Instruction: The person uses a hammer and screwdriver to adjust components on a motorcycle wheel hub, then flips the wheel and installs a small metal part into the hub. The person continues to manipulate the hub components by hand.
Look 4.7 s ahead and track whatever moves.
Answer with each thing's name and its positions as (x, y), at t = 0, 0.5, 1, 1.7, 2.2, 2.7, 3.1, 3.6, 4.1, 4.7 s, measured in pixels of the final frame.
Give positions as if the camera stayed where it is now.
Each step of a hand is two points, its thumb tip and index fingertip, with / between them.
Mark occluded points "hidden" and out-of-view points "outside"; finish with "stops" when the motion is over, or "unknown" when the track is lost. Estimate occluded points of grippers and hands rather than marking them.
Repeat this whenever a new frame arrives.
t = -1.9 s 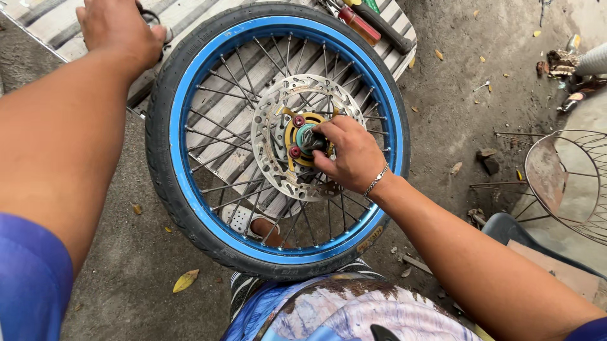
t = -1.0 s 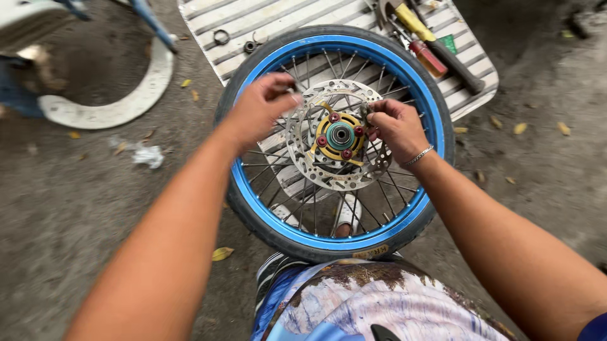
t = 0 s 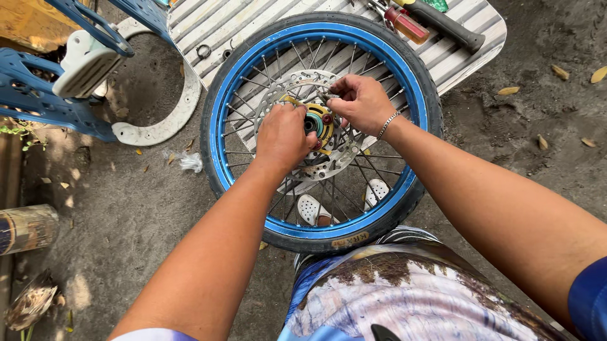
dark metal spacer ring: (309, 124) (309, 123) (297, 118) (194, 58) (207, 68) stops
small round gray metal hub part: (328, 97) (329, 96) (327, 88) (333, 88) (323, 102) (299, 117) (305, 119) (309, 119) (310, 122) (313, 123)
left hand: (314, 137)/(304, 112) (313, 135)/(305, 115) (299, 129)/(290, 113) (198, 62)/(187, 62) (201, 66)/(186, 62) (252, 97)/(241, 82) (308, 133)/(301, 109) (308, 135)/(305, 113) (311, 139)/(305, 118) (313, 139)/(308, 122)
right hand: (330, 103)/(331, 95) (330, 103)/(332, 95) (331, 96)/(327, 92) (334, 96)/(332, 88) (325, 108)/(327, 97) (304, 130)/(304, 106) (319, 120)/(315, 113) (322, 120)/(316, 111) (323, 121)/(318, 113) (323, 124)/(319, 117)

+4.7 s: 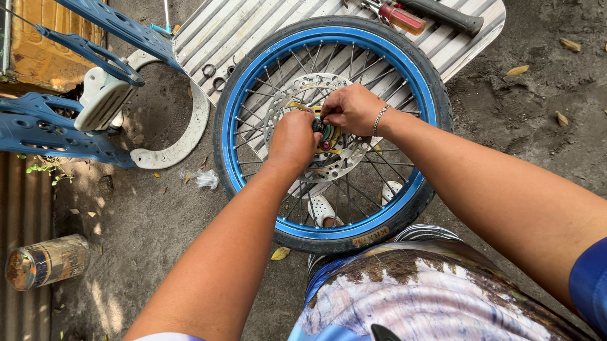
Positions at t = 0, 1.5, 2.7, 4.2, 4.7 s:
left hand: (320, 138)/(313, 122) (323, 141)/(314, 128) (324, 135)/(314, 126) (312, 128)/(311, 123) (320, 132)/(306, 123)

